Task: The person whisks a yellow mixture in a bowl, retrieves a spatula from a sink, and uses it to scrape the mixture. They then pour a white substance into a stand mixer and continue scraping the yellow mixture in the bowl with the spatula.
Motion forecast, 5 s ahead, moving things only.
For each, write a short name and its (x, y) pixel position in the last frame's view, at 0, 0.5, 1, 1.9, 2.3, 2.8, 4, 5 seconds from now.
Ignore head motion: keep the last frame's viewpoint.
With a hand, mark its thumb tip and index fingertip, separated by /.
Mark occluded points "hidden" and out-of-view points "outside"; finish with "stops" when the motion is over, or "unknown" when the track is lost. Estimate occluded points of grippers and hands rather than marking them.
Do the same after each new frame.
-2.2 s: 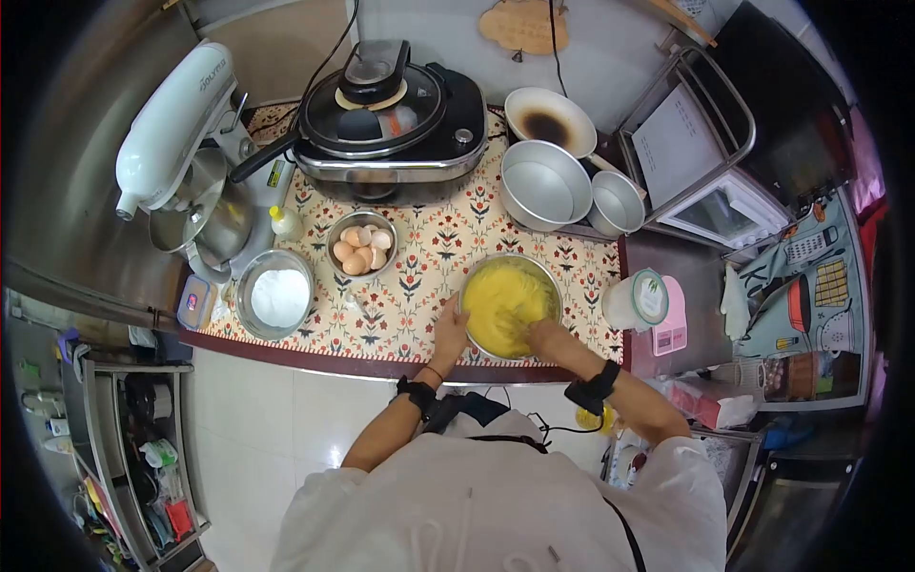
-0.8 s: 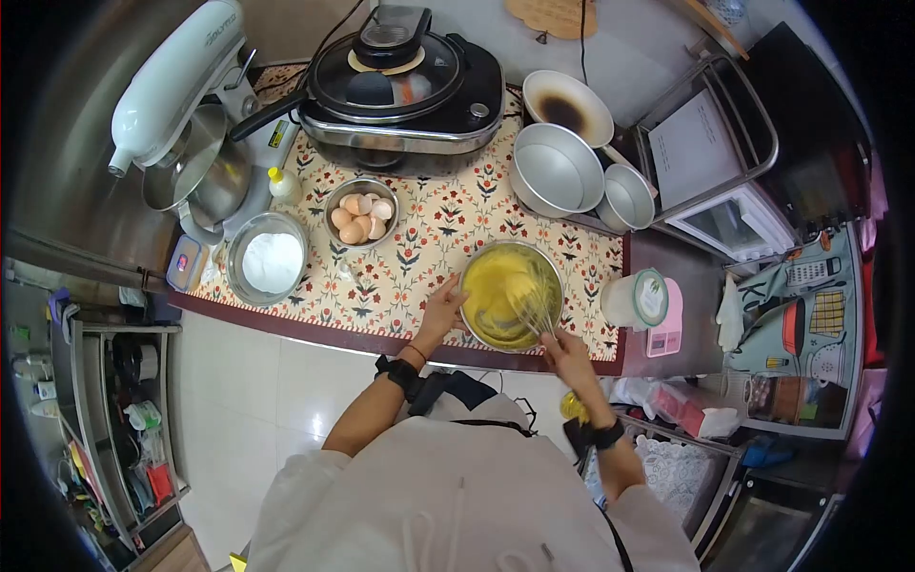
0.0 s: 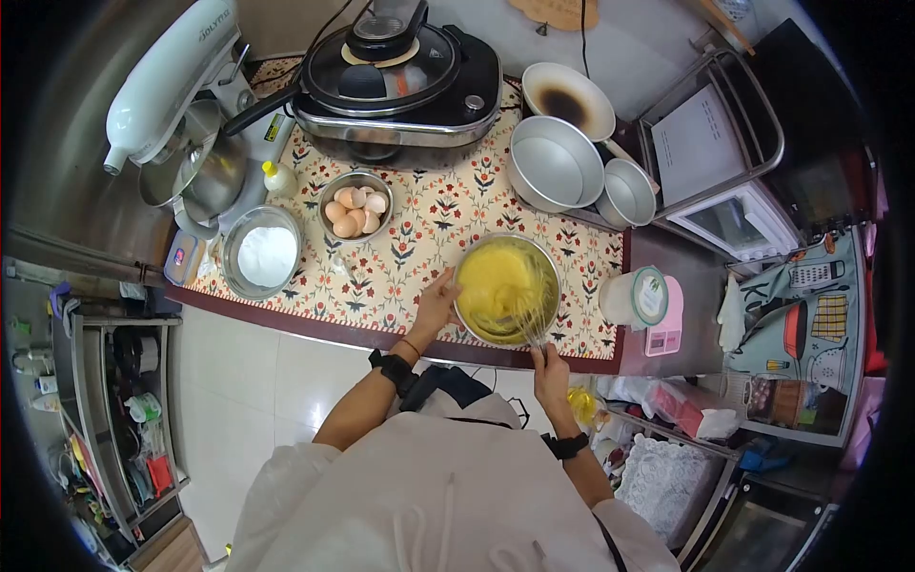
metal wire whisk: (532, 326) (541, 324) (535, 326) (525, 285) (503, 295) (516, 319) (507, 315) (519, 308)
left hand: (461, 288)/(454, 271) (461, 287)/(454, 269) (462, 287)/(455, 268) (465, 283)/(462, 262) (466, 282)/(462, 263) (466, 283)/(464, 262) (461, 283)/(459, 264) (345, 312)/(347, 302)
right hand: (536, 350)/(543, 354) (540, 349)/(547, 353) (540, 347)/(547, 354) (538, 304)/(541, 308) (521, 314)/(522, 317) (542, 327)/(542, 328) (534, 323)/(536, 319) (545, 303)/(552, 284)

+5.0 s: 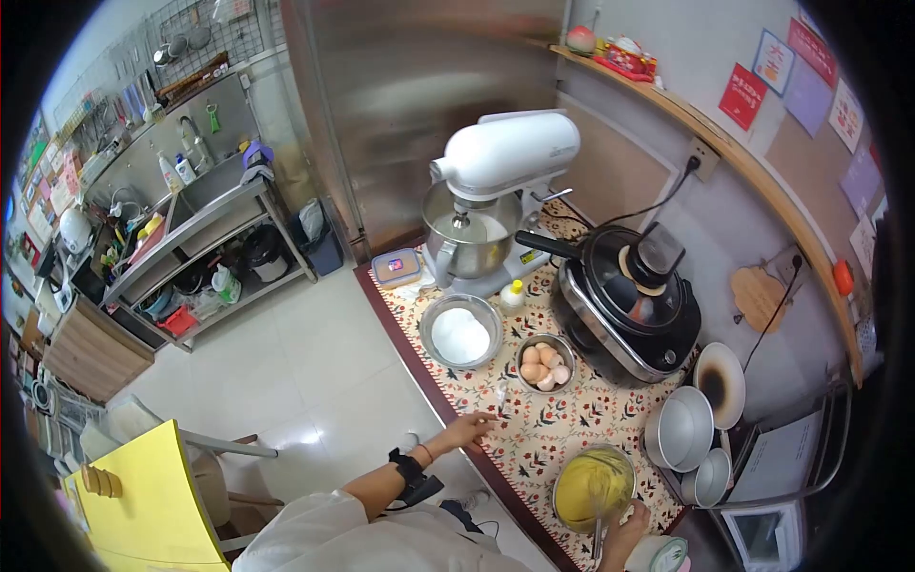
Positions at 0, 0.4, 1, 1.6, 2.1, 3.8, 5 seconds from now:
lavender silicone spatula: hidden hidden (137, 105) (137, 105) (137, 105) (122, 108) (217, 346)
left hand: (493, 425)/(495, 419) (328, 343)/(338, 340) (178, 365)/(184, 365) (136, 336)/(140, 337) (107, 340)/(111, 343) (113, 322)/(119, 327) (233, 332)/(222, 341)
right hand: (617, 515)/(631, 506) (454, 419)/(466, 410) (215, 228)/(217, 221) (158, 162)/(157, 158) (116, 141)/(116, 132) (107, 117)/(110, 116) (186, 346)/(193, 346)

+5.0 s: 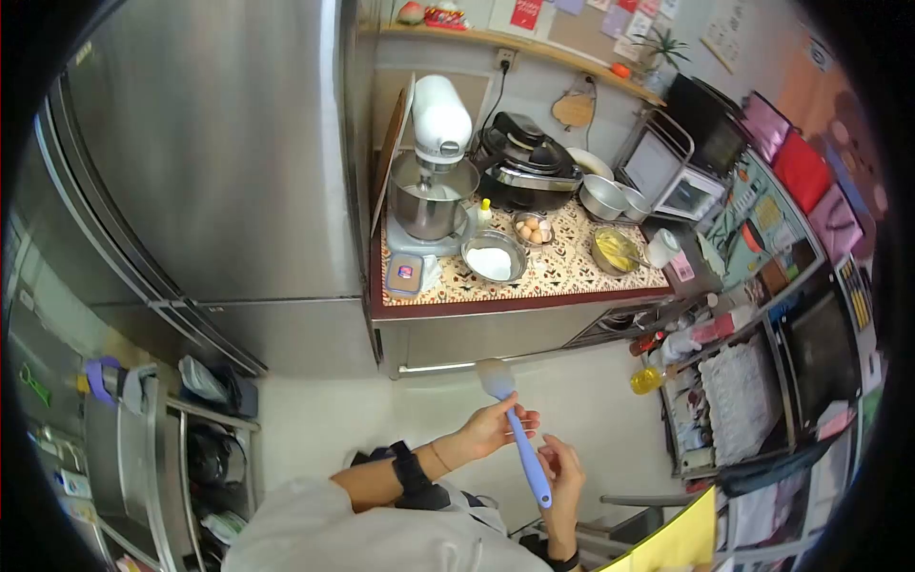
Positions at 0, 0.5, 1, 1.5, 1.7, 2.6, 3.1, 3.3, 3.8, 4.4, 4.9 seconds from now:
lavender silicone spatula: (518, 432) (576, 288) (592, 232) (669, 206) (690, 225) (584, 243) (587, 240) (587, 241) (587, 244) (595, 233) (596, 236)
left hand: (514, 396)/(521, 417) (588, 274)/(590, 293) (603, 232)/(605, 249) (606, 222)/(613, 234) (635, 236)/(639, 246) (602, 241)/(597, 245) (601, 239)/(596, 239) (601, 239)/(596, 240) (600, 240)/(595, 244) (603, 228)/(606, 236) (606, 231)/(605, 235)
right hand: (539, 460)/(544, 443) (574, 323)/(574, 321) (579, 254)/(582, 258) (663, 231)/(663, 232) (681, 246)/(680, 248) (639, 260)/(642, 251) (648, 265)/(648, 267) (646, 267)/(645, 269) stops

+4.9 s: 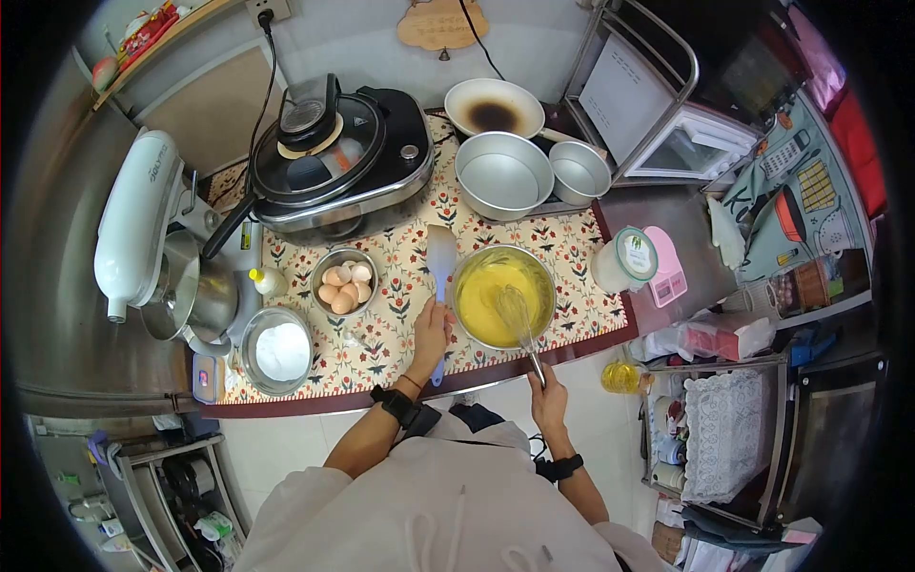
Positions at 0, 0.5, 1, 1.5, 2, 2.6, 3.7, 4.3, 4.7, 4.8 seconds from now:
metal wire whisk: (522, 327) (520, 326) (519, 327) (513, 326) (498, 312) (512, 319) (469, 317) (491, 307) (472, 305) (466, 298)
lavender silicone spatula: (440, 295) (431, 299) (447, 301) (448, 306) (515, 315) (546, 321) (577, 335) (530, 355) (557, 333) (548, 333)
left hand: (441, 304)/(450, 303) (446, 310)/(427, 282) (464, 319)/(464, 322) (467, 322)/(469, 329) (527, 348)/(537, 336) (519, 345)/(522, 358) (461, 343)/(449, 354) (484, 339)/(468, 356) (466, 341)/(453, 344) (464, 325)/(450, 323)
right hand: (534, 373)/(542, 365) (530, 376)/(537, 370) (526, 377)/(534, 379) (523, 380)/(530, 374) (513, 383)/(529, 358) (523, 389)/(535, 362) (567, 389)/(574, 381) (550, 396)/(544, 392) (568, 376)/(562, 373) (567, 376)/(569, 368)

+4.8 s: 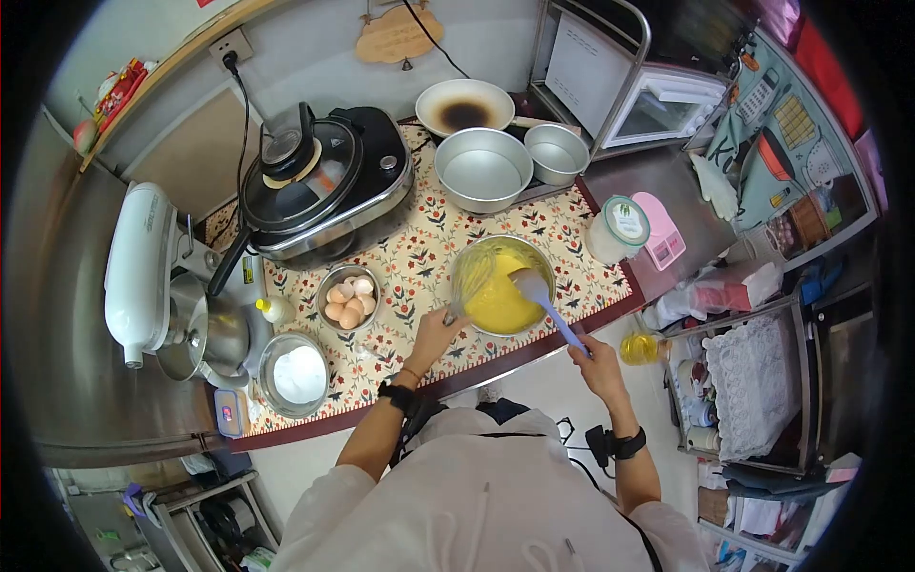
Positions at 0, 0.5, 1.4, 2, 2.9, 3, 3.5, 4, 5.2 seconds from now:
metal wire whisk: (466, 292) (447, 258) (445, 264) stops
lavender silicone spatula: (550, 310) (546, 273) (534, 256) (499, 272) (509, 306) (526, 297) (515, 330) (520, 308) (525, 294)
left hand: (467, 318)/(454, 319) (454, 292)/(449, 292) stops
right hand: (576, 349)/(577, 341) (574, 295)/(574, 288) (569, 262)/(569, 256) (544, 253)/(548, 250) (536, 312)/(522, 323) (552, 306)/(537, 317) (546, 337)/(545, 329) (554, 318)/(551, 313) (557, 314)/(553, 305)

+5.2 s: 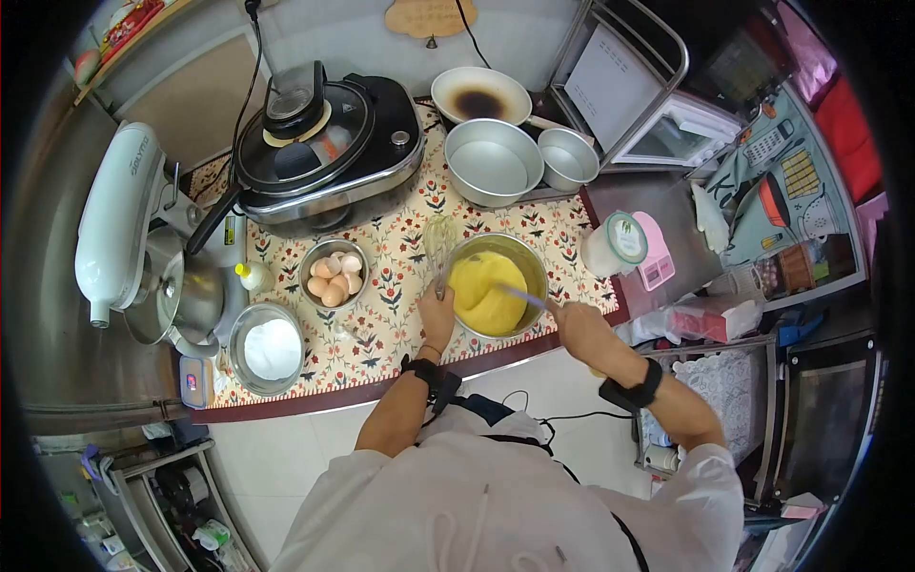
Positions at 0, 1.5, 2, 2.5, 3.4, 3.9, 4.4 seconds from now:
metal wire whisk: (440, 255) (425, 269) (384, 295) (218, 439) (190, 448) (189, 433) (185, 420)
lavender silicone spatula: (525, 296) (491, 324) (495, 307) (501, 321) stops
left hand: (447, 287)/(440, 281) (437, 298)/(432, 303) (378, 324)/(368, 326) (220, 450)/(218, 451) (192, 460)/(189, 466) (192, 446)/(189, 451) (188, 438)/(185, 440)
right hand: (554, 322)/(551, 312) (527, 347)/(518, 327) (516, 330)/(519, 299) (274, 335)/(279, 308) (193, 201)/(201, 208) (200, 209)/(202, 208) (236, 289)/(237, 273)

